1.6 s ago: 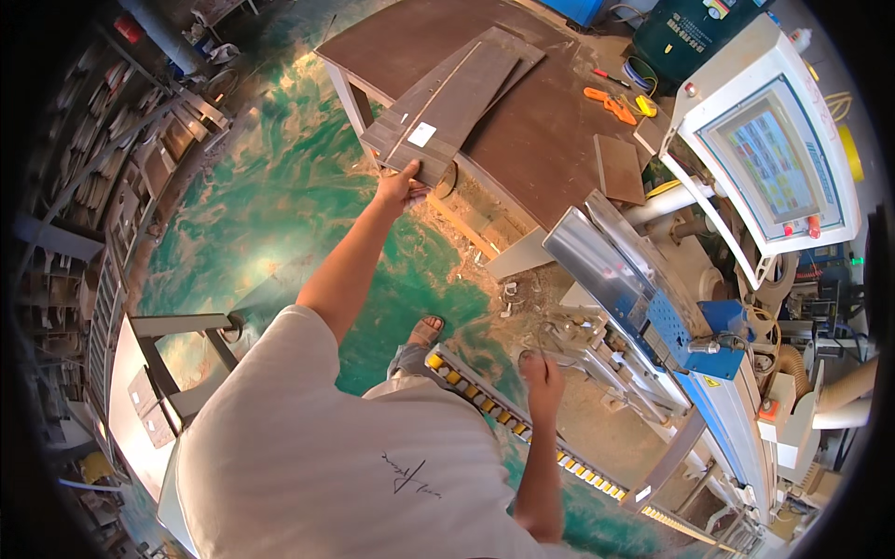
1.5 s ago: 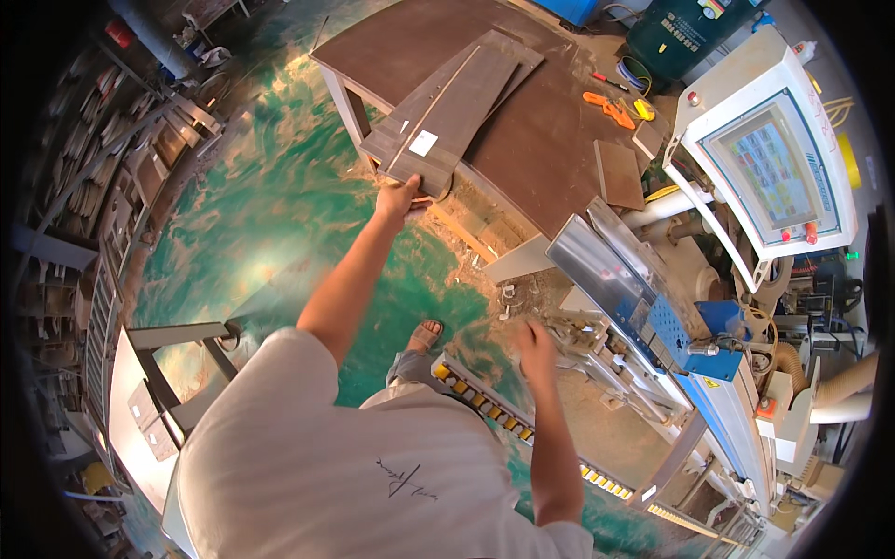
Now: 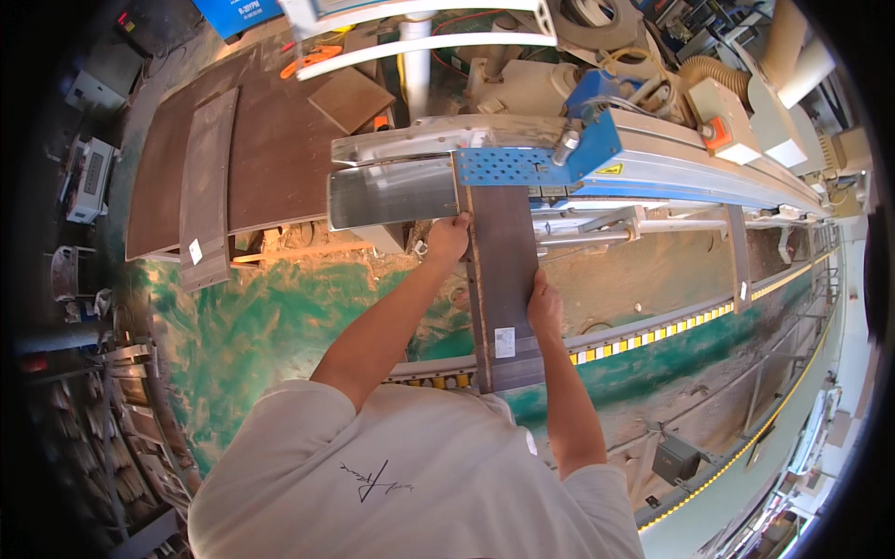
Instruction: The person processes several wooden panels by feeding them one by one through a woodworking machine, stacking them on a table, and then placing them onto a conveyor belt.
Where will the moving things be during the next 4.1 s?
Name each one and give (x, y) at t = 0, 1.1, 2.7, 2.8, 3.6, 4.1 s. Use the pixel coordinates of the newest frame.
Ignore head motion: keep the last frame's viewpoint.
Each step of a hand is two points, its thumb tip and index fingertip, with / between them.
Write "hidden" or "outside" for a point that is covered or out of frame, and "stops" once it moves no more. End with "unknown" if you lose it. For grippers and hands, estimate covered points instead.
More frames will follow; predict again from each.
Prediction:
long narrow brown grooved panel: (502, 277) (624, 256) (742, 251) stops
long wide brown panel: (207, 186) (207, 186) (490, 294) (493, 293) (505, 289) (547, 263)
left hand: (464, 214)/(465, 224) (491, 235)/(498, 253) (415, 248)/(425, 256) (421, 243)/(430, 252) (495, 214)/(495, 219) (544, 191)/(540, 198)
right hand: (541, 270)/(535, 287) (616, 336)/(605, 336) (519, 289)/(521, 309) (523, 289)/(524, 309) (589, 271)/(579, 292) (658, 360)/(655, 359)

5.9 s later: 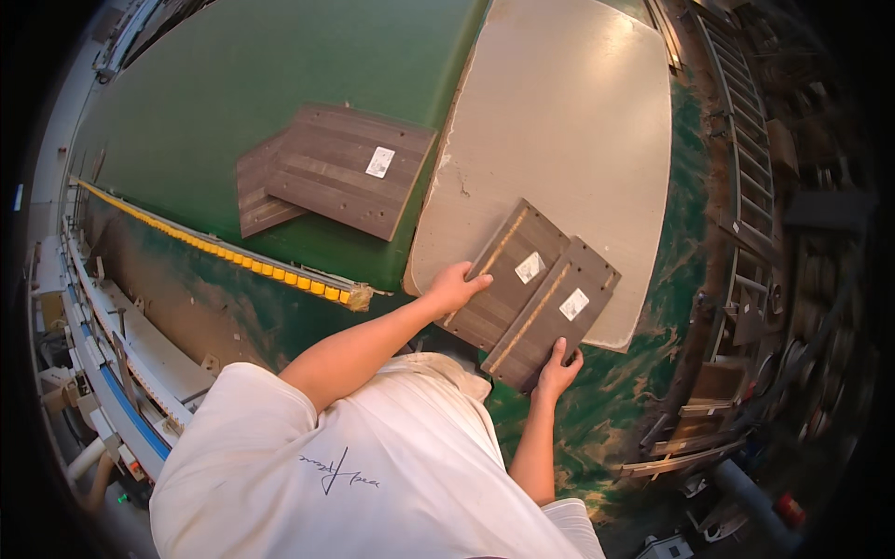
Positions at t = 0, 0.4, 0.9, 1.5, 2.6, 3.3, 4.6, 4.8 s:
small brown grooved panel: (554, 316) (571, 308) (318, 312) (282, 529) (235, 492) (215, 475) hidden hidden
small brown grooved panel: hidden (598, 219) (228, 282) (264, 550) outside outside (251, 525) (232, 515)
small brown grooved panel: (506, 271) (526, 252) hidden hidden (323, 549) stops
left hand: (486, 276)/(467, 259) (505, 268)/(508, 253) (284, 336)/(307, 311) (298, 548)/(288, 532) (333, 555)/(336, 541) (341, 558)/(341, 545) (287, 533)/(290, 521) (260, 520)/(262, 510)
right hand: (564, 339)/(569, 344) (603, 317)/(589, 315) (339, 309)/(352, 301) (266, 518)/(273, 513) (235, 490)/(221, 472) (215, 475)/(204, 459) (232, 484)/(236, 481) (225, 481)/(224, 470)

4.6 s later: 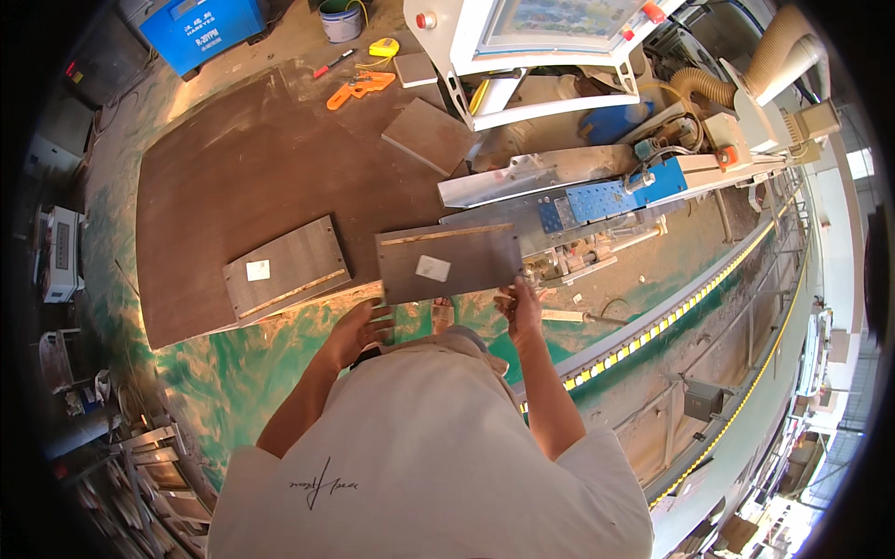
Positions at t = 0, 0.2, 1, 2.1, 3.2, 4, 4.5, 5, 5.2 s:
small brown grooved panel: (447, 261) (499, 239) (520, 231) (607, 220) hidden hidden hidden hidden hidden
small brown grooved panel: (287, 268) (287, 268) (287, 268) (287, 268) (500, 246) (507, 232) (539, 225) (589, 222) (599, 225)
left hand: (372, 304)/(384, 299) (434, 294)/(441, 288) (267, 297)/(282, 313) (260, 302)/(277, 315) (427, 279)/(441, 276) (311, 288)/(325, 302) (301, 288)/(318, 305) stops
right hand: (517, 279)/(511, 280) (531, 274)/(539, 270) (508, 264)/(545, 256) (590, 234)/(611, 232) (523, 279)/(538, 273) (496, 266)/(533, 261) (535, 253)/(563, 251) (584, 238)/(606, 236) (600, 232)/(612, 231)

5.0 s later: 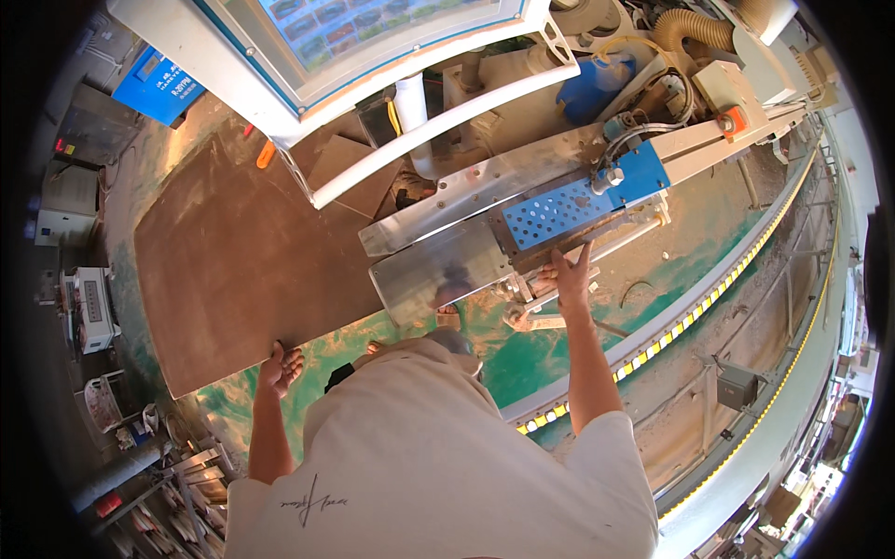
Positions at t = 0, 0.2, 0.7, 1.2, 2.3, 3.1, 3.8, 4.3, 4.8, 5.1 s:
left hand: (277, 339)/(296, 350) (277, 337)/(292, 346) (326, 349)/(331, 355) (414, 477)/(416, 470) outside outside outside outside outside outside
right hand: (555, 252)/(589, 241) (577, 240)/(598, 233) (482, 476)/(484, 465) outside outside outside outside outside outside outside

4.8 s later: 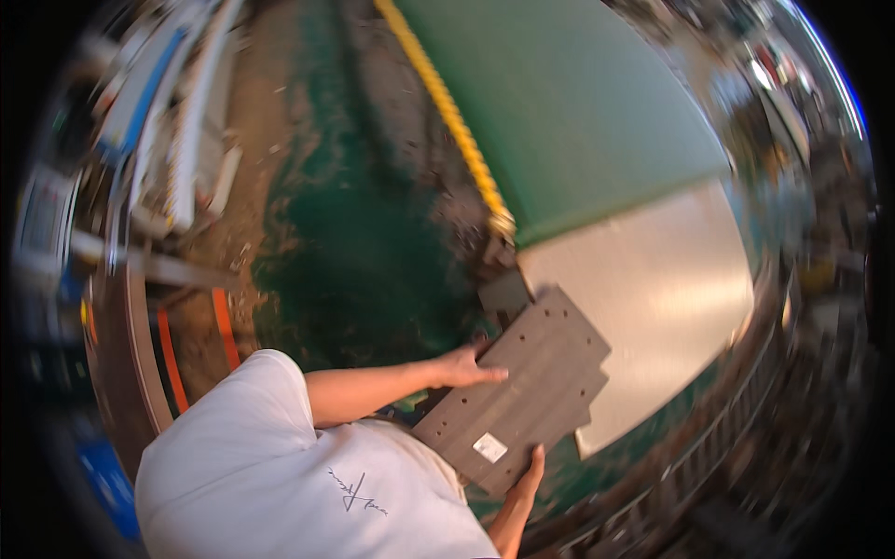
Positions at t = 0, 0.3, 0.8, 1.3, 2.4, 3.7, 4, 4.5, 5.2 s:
wide brown drilled panel: (512, 391) (290, 380) (101, 410) (71, 353) (115, 162) (186, 44) (186, 44) (186, 44) hidden
wide brown drilled panel: (576, 321) (276, 245) (125, 355) (92, 390) (92, 390) hidden hidden hidden hidden
wide brown drilled panel: (587, 394) hidden hidden hidden (93, 339) stops
small brown labelled panel: hidden hidden hidden hidden hidden (562, 140) (570, 179) (591, 183) (614, 199)
left hand: (500, 375)/(494, 342) (296, 389)/(302, 338) (134, 419)/(143, 419) (125, 388)/(127, 415) (140, 222)/(148, 223) (170, 150)/(175, 150) (219, 133)/(223, 136) (283, 83)/(287, 89) (318, 103)/(318, 111)
right hand: (539, 449)/(531, 435) (410, 411)/(427, 374) (124, 349)/(131, 343) (123, 340)/(123, 332) (152, 159)/(169, 160) (556, 168)/(560, 196) (571, 206)/(564, 226) (622, 212)/(611, 234) (619, 213)/(619, 247)

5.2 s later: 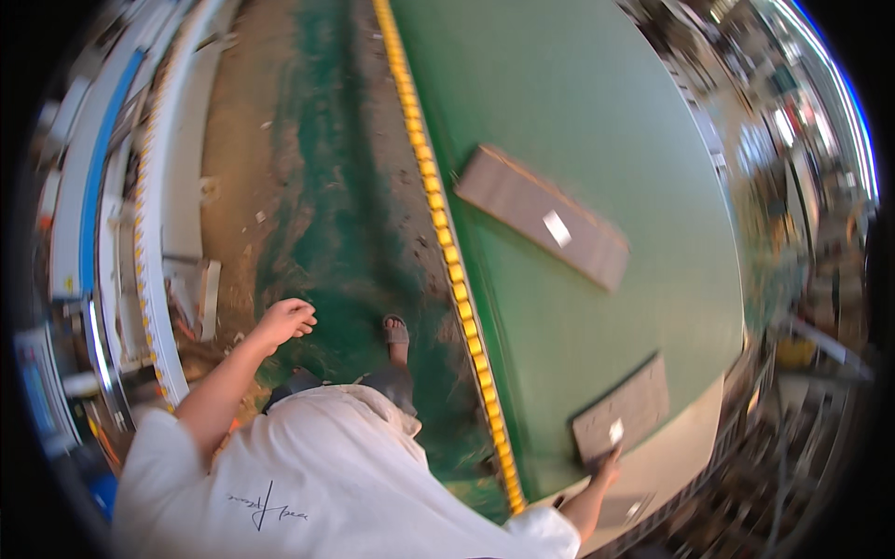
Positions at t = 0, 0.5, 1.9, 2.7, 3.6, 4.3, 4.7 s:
wide brown drilled panel: hidden hidden (74, 331) (62, 308) stops
wide brown drilled panel: (141, 500) (141, 500) (141, 500) (141, 500) (160, 509) (118, 374) (110, 337)
small brown labelled panel: (621, 409) (637, 382) hidden hidden hidden hidden hidden
left hand: (308, 309)/(310, 314) (289, 319)/(295, 321) (125, 353)/(134, 351) (113, 335)/(122, 331) (173, 487)/(182, 484) (135, 396)/(144, 387) (130, 369)/(139, 365)
right hand: (617, 436)/(605, 456) (590, 354)/(587, 361) (115, 277)/(134, 271) (131, 253)/(138, 250) (154, 470)/(165, 467) (116, 321)/(136, 308) (113, 293)/(133, 289)

